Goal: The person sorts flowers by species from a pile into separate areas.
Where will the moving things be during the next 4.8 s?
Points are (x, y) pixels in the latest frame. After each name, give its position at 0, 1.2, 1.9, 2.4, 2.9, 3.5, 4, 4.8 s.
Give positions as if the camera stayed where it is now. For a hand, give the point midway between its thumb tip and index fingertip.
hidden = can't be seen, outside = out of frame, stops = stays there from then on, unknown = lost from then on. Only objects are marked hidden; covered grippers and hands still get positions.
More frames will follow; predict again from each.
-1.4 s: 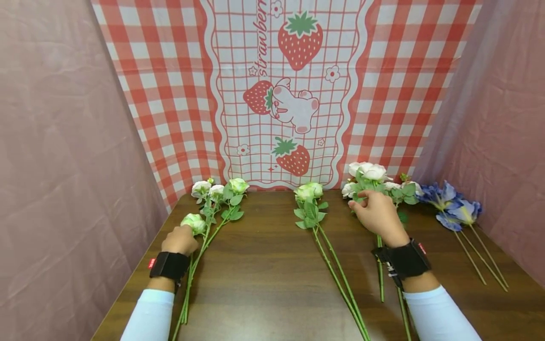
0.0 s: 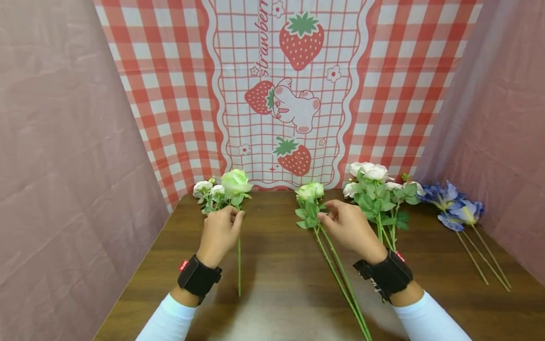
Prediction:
short-stemmed pale green rose: (238, 222) (275, 233) (279, 233) (282, 230) (281, 227) (278, 225) (278, 223) (282, 217)
left hand: (246, 213) (282, 226) (285, 227) (289, 227) (290, 229) (286, 227) (287, 227) (276, 219)
right hand: (325, 210) (285, 248) (282, 251) (287, 248) (286, 248) (283, 246) (284, 246) (289, 236)

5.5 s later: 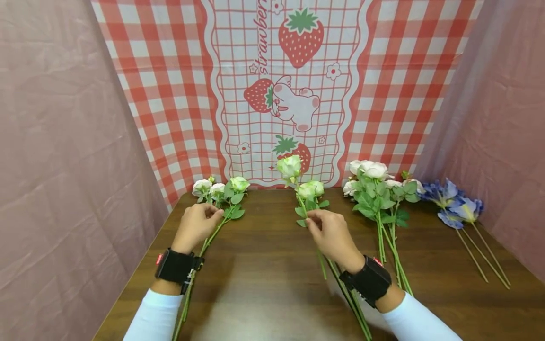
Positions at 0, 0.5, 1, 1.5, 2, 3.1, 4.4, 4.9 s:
short-stemmed pale green rose: (304, 208) (306, 220) (308, 230) (308, 239) stops
pale pink double-bloom flower stem: (209, 228) (209, 228) (209, 228) (209, 228) (209, 228) (206, 229) (199, 208) (213, 193)
left hand: (229, 213) (218, 233) (217, 241) (217, 244) (216, 244) (208, 238) (204, 202) (220, 193)
right hand: (309, 217) (312, 225) (311, 232) (311, 246) (308, 251) (307, 244) (307, 235) (305, 221)

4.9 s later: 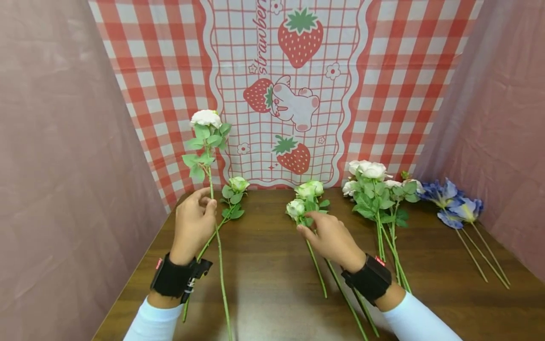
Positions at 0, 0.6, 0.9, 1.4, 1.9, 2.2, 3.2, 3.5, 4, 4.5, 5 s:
pale pink double-bloom flower stem: (212, 194) (240, 194) (257, 198) (280, 206) (286, 210) (289, 211) (296, 208) (295, 205) (295, 204) (314, 185) (362, 161)
left hand: (219, 194) (246, 202) (264, 211) (287, 226) (294, 231) (296, 232) (300, 244) (301, 249) (301, 250) (287, 231) (242, 216)
right hand: (304, 221) (296, 220) (294, 221) (289, 227) (290, 230) (291, 230) (299, 223) (299, 222) (298, 224) (316, 207) (360, 181)

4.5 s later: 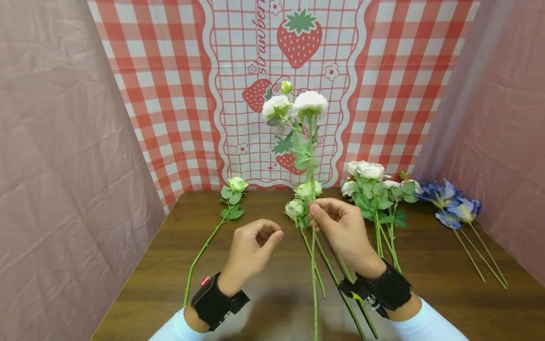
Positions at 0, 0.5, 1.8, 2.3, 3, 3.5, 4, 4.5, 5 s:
pale pink double-bloom flower stem: (313, 185) (362, 161) (390, 181) (386, 191) (381, 207) (377, 213) stops
left hand: (286, 231) (241, 215) (217, 241) (217, 240) (219, 241) (218, 241) (218, 241) (214, 240) (209, 239)
right hand: (315, 207) (359, 180) (390, 182) (388, 193) (384, 207) (382, 219) (381, 219) (380, 220) (380, 202)

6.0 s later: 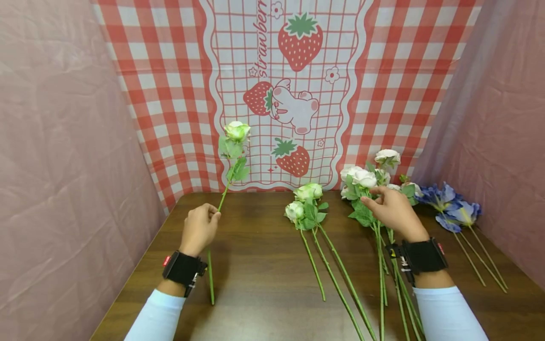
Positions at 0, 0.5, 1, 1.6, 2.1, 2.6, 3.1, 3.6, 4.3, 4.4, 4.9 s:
long-stemmed leafy green rose: (220, 207) (246, 202) (270, 211) (295, 223) (296, 223) (296, 224) (295, 224) (295, 224) (300, 218) (303, 213) (325, 218)
left hand: (225, 213) (250, 212) (275, 228) (298, 246) (303, 249) (304, 250) (303, 251) (303, 251) (302, 247) (300, 246) (296, 243)
right hand: (367, 194) (349, 194) (321, 204) (298, 222) (297, 225) (296, 226) (295, 226) (295, 226) (301, 221) (305, 217) (323, 209)

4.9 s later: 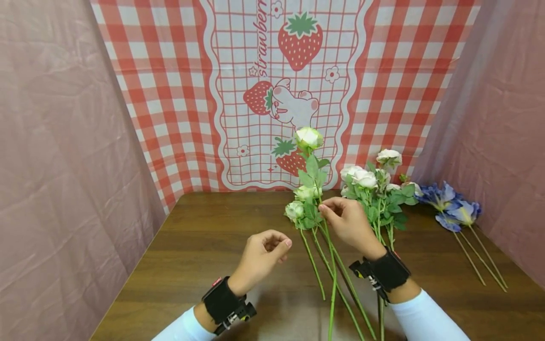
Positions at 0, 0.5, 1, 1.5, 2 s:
long-stemmed leafy green rose: (324, 217) (330, 231) (328, 238) (329, 242) (328, 244)
right hand: (323, 208) (328, 217) (328, 229) (328, 234) (329, 238)

